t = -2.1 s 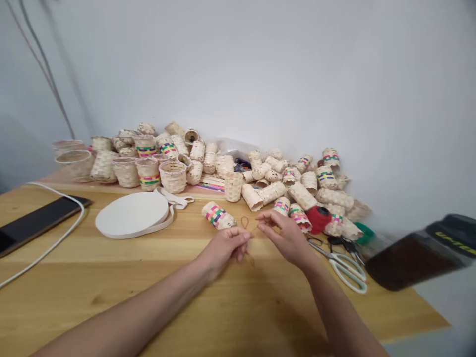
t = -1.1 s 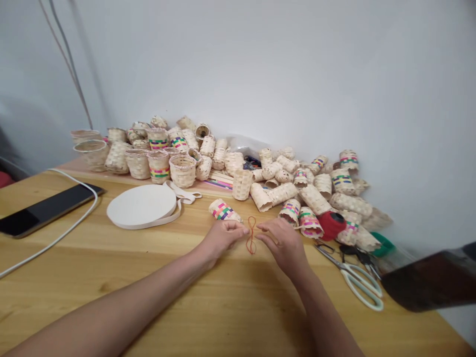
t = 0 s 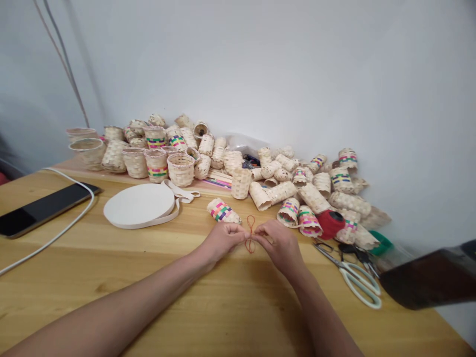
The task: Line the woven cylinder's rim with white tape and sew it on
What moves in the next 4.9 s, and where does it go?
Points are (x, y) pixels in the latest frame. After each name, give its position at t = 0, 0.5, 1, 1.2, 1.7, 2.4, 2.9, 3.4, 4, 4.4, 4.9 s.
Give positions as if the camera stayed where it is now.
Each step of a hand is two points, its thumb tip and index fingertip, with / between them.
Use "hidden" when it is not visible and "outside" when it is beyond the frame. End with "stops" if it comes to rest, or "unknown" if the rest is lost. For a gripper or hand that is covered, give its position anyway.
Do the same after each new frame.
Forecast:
right hand: (253, 234)/(256, 235) (256, 233)/(255, 234) (252, 235)/(254, 234) (253, 235)/(256, 237) (252, 236)/(256, 238) (250, 237)/(254, 242) (255, 231)/(253, 238) (255, 236)/(253, 231) (253, 236)/(254, 241) (253, 237)/(252, 241) (251, 238)/(252, 246)

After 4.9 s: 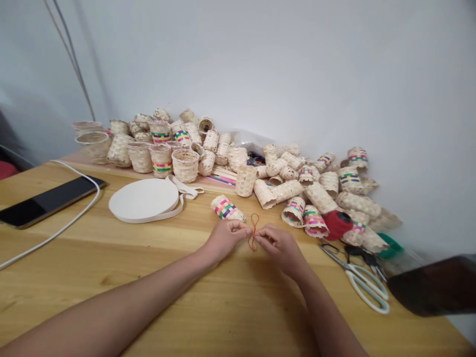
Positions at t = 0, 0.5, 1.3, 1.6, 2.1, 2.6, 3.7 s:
orange thread with needle: (254, 233) (254, 231) (254, 232) (254, 232) (253, 233) (253, 228) (241, 235)
left hand: (256, 230)/(250, 236) (258, 234)/(254, 240) (250, 231)/(248, 238) (251, 232)/(249, 241) (257, 234)/(255, 246) (250, 211)/(247, 219) (129, 233)/(129, 240)
right hand: (256, 236)/(256, 245) (262, 231)/(255, 232) (252, 235)/(258, 240) (257, 232)/(258, 232) (276, 236)/(270, 229) (257, 257)/(255, 259) (314, 221)/(313, 222)

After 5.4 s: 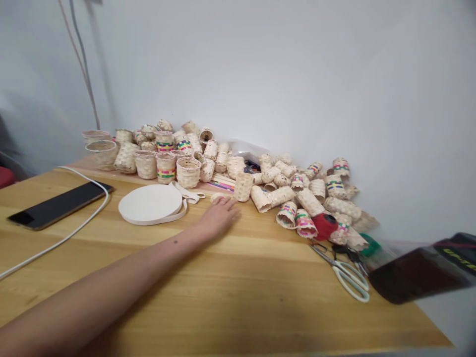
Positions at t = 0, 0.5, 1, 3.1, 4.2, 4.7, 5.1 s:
orange thread with needle: hidden hidden (389, 208) hidden (267, 224) stops
woven cylinder with colored stripes: (219, 199) (220, 205) (220, 205) (220, 205) (229, 227) (227, 244) (233, 241)
left hand: (235, 217)/(240, 212) (264, 260)/(263, 240) (327, 258)/(331, 213) (223, 194)/(213, 187) (231, 239)/(233, 212) (201, 201)/(196, 199) (209, 185)/(212, 189)

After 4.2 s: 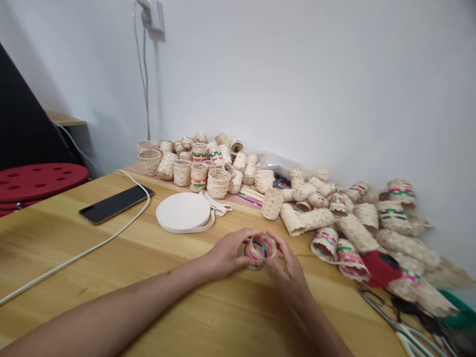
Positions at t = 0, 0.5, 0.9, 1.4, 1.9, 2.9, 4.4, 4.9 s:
woven cylinder with colored stripes: (259, 251) (256, 272) (265, 273) (288, 269) (288, 269) (302, 281) (303, 264) (298, 268)
white tape strip from roll: (219, 208) (226, 209) (228, 211) (242, 220) (253, 275) (274, 299) (272, 254) (274, 254)
left hand: (260, 266)/(264, 235) (228, 215)/(223, 212) (240, 201)/(241, 204) (244, 204)/(252, 198) (169, 227)/(176, 229) (286, 281)/(279, 234) (280, 256)/(281, 259) (274, 253)/(274, 248)
right hand: (263, 256)/(266, 233) (254, 287)/(266, 240) (276, 290)/(273, 237) (242, 231)/(230, 216) (360, 310)/(361, 318) (300, 253)/(292, 250) (298, 260)/(299, 265) (295, 260)/(291, 263)

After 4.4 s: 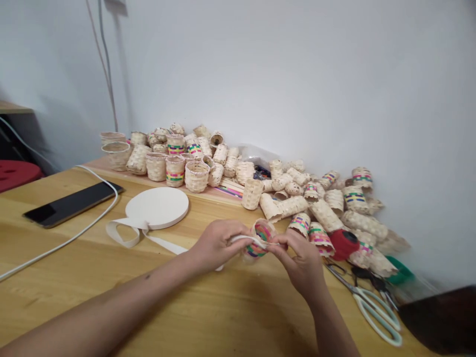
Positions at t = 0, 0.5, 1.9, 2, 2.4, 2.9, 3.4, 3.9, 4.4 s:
woven cylinder with colored stripes: (259, 241) (256, 245) (270, 261) (271, 263) (271, 249) (259, 237) (270, 233) (266, 243) (277, 264)
white tape strip from roll: (245, 239) (247, 240) (252, 252) (254, 252) (254, 243) (250, 237) (255, 235) (257, 234) (265, 248)
left hand: (252, 241)/(254, 244) (247, 239)/(249, 234) (251, 255)/(243, 262) (252, 254)/(244, 262) (249, 246)/(248, 251) (249, 240)/(248, 245) (250, 241)/(251, 223) (247, 234)/(249, 217) (249, 238)/(257, 225)
right hand: (269, 243)/(271, 247) (267, 243)/(264, 246) (262, 241)/(259, 230) (263, 240)/(263, 234) (268, 237)/(262, 235) (246, 245)/(252, 224) (260, 239)/(267, 218) (266, 237)/(262, 220) (294, 241)/(263, 245)

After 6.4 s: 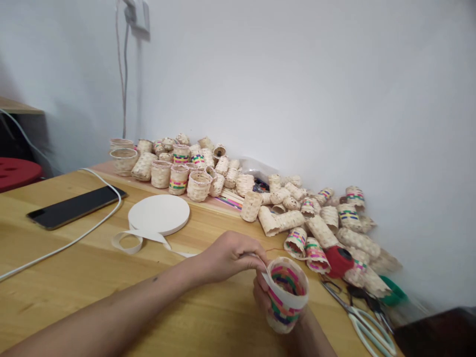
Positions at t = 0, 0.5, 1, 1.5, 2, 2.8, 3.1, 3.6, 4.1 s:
woven cylinder with colored stripes: (286, 295) (274, 281) (263, 268) (255, 260) (257, 263) (266, 248) (268, 248) (269, 247) (261, 257)
white tape strip from roll: (274, 288) (260, 299) (258, 265) (254, 255) stops
left hand: (269, 268)/(268, 270) (265, 300)/(286, 272) (257, 267)/(257, 247) (254, 255)/(250, 240) (252, 252)/(243, 244) (249, 249)/(249, 253) (248, 248)/(248, 257) (250, 253)/(255, 257) (251, 252)/(251, 260)

